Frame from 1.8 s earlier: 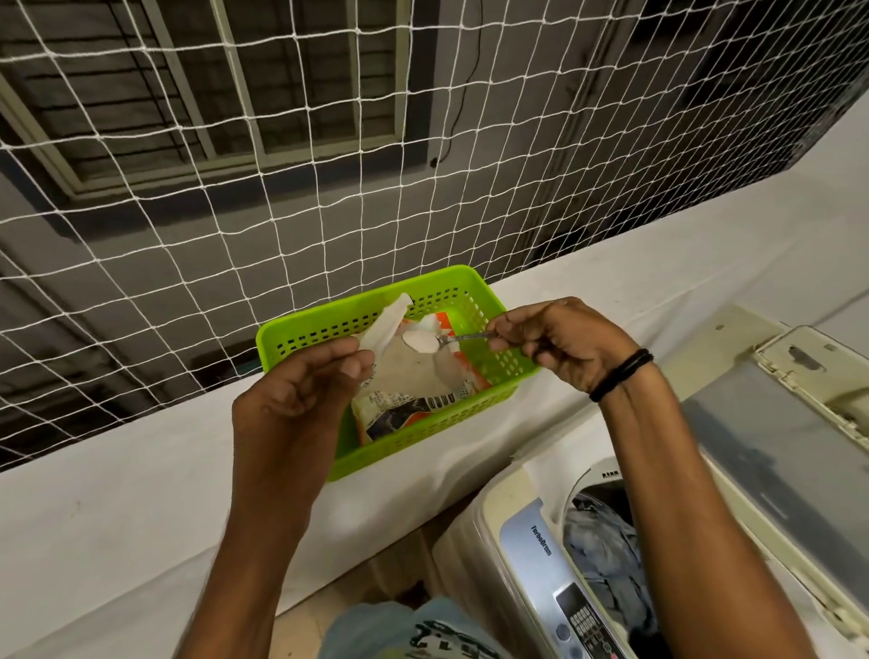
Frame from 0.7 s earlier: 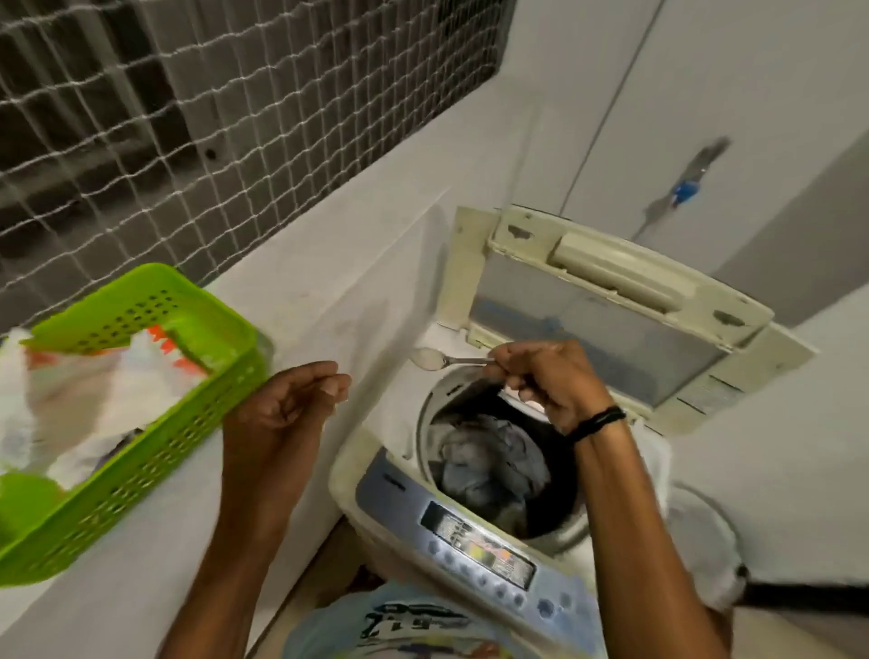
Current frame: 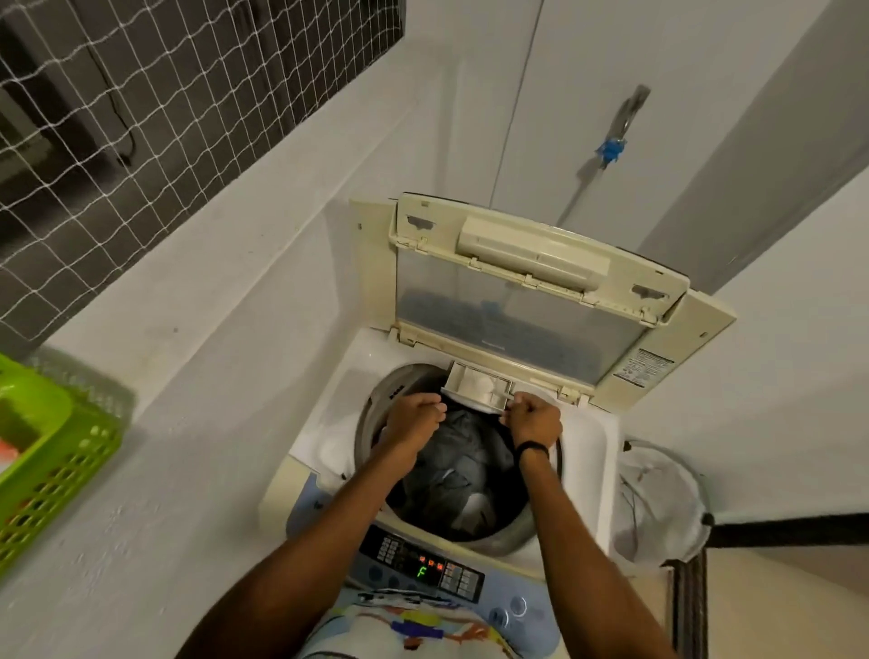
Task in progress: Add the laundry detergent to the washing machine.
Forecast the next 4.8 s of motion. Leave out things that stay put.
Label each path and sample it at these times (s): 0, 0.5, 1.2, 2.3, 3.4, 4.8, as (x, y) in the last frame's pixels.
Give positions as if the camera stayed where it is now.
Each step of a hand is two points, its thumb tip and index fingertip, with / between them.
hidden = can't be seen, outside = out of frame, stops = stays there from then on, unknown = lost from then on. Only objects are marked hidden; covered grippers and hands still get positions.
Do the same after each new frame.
metal spoon: (496, 391) (480, 393) (491, 388) outside outside hidden
left hand: (443, 407)/(444, 401) (449, 399)/(458, 399) (441, 400)/(441, 392) outside (313, 397)/(321, 377) (459, 393)/(461, 392)
right hand: (514, 407)/(502, 408) (499, 415)/(493, 399) (510, 407)/(509, 402) outside (457, 339)/(444, 352) (491, 403)/(503, 410)

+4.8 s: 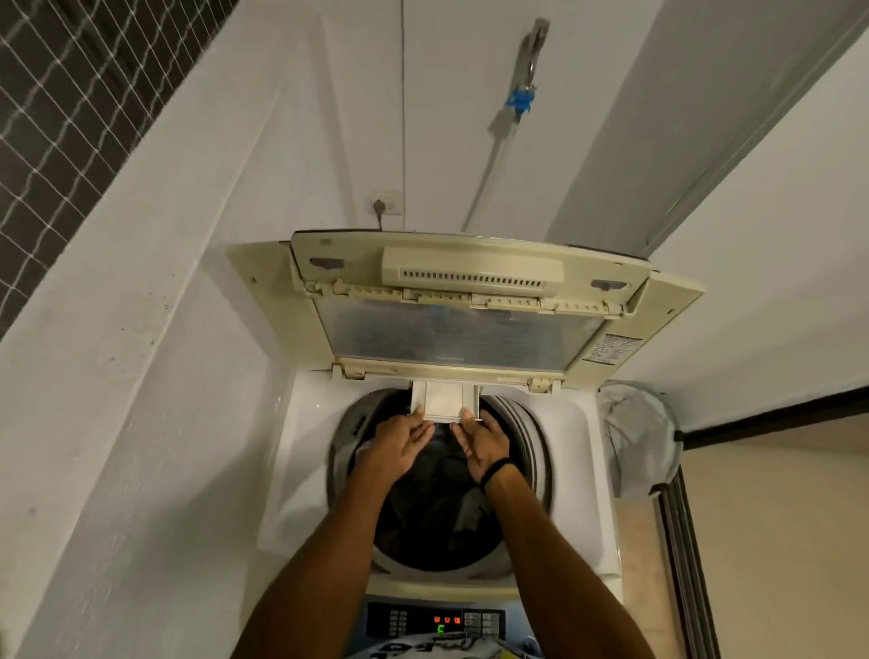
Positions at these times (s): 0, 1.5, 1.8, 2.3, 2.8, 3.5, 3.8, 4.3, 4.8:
left hand: (427, 415)/(429, 413) (423, 391)/(424, 392) (423, 391)/(422, 392) (422, 387)/(421, 391) (422, 389)/(422, 389) (421, 386)/(423, 386) (421, 385)/(422, 386) (422, 387)/(424, 387) (421, 403)/(419, 419)
right hand: (464, 418)/(477, 415) (461, 391)/(466, 396) (459, 394)/(459, 397) (458, 397)/(460, 392) (459, 394)/(461, 391) (456, 400)/(460, 394) (458, 400)/(462, 393) (456, 394)/(457, 393) (462, 438)/(459, 435)

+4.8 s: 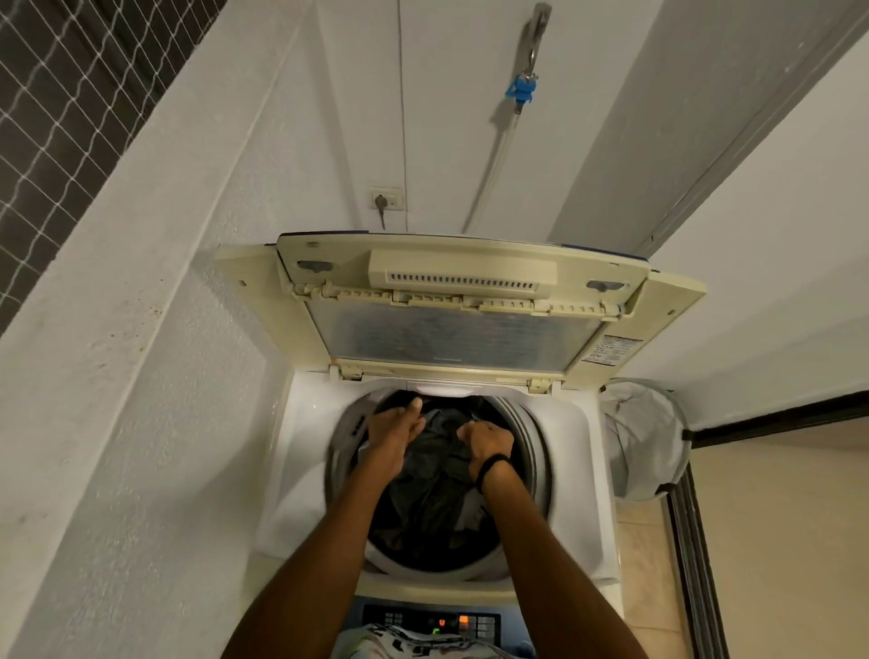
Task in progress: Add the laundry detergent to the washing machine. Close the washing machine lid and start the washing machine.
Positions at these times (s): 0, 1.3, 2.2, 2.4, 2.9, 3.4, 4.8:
washing machine lid with window: (455, 312) (455, 312) (458, 320) (447, 362) (439, 461) (439, 469) (443, 483)
left hand: (419, 404)/(417, 420) (390, 565)/(398, 566) (478, 320)/(443, 256) (474, 419)/(431, 346) (432, 619)/(414, 572) (437, 594)/(408, 589) outside
right hand: (460, 439)/(457, 436) (507, 557)/(501, 554) (546, 585)/(537, 572) (553, 586)/(547, 574) (498, 588)/(488, 569) (473, 606)/(463, 575) outside

